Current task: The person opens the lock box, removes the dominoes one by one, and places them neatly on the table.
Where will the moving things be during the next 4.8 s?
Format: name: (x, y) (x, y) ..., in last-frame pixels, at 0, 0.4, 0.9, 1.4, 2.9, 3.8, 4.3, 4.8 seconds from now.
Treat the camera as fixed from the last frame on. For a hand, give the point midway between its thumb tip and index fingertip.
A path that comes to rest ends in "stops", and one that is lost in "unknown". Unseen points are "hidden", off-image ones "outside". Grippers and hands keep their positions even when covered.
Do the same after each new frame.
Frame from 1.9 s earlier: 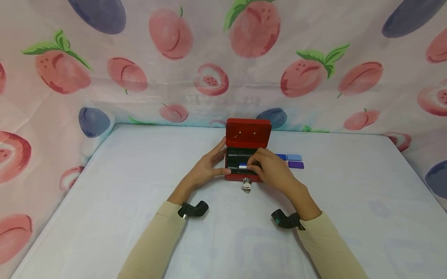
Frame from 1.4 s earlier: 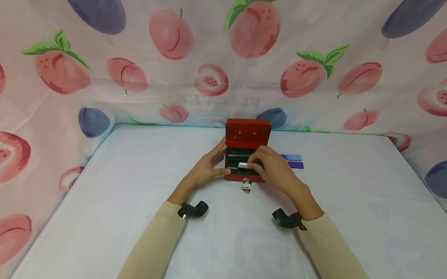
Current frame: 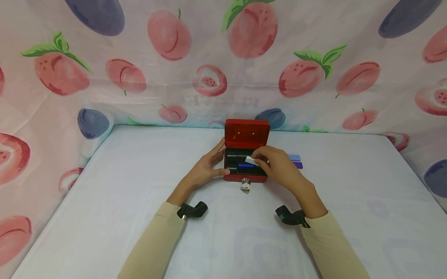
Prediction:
white domino: (251, 160) (252, 161) (255, 159) (273, 152) (280, 172) stops
right hand: (255, 161) (255, 161) (258, 159) (276, 153) (283, 171) stops

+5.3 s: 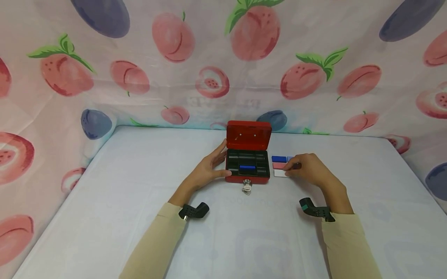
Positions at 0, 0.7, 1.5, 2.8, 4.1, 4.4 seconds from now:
right hand: (286, 173) (286, 175) (287, 175) (285, 170) (251, 169) (251, 170)

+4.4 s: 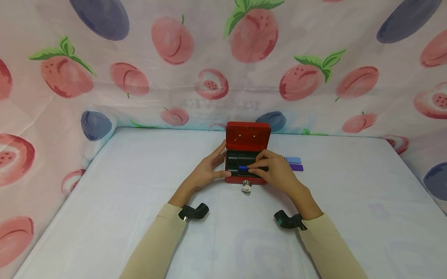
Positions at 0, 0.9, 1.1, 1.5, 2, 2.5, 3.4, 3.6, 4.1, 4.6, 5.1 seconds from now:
dark blue domino: (245, 168) (245, 169) (245, 169) (246, 169) (246, 165) (248, 163) (250, 161) (253, 161) (265, 162) (285, 164) (295, 170)
right hand: (250, 171) (250, 171) (250, 171) (250, 171) (252, 165) (252, 163) (255, 162) (257, 162) (270, 163) (290, 162) (301, 169)

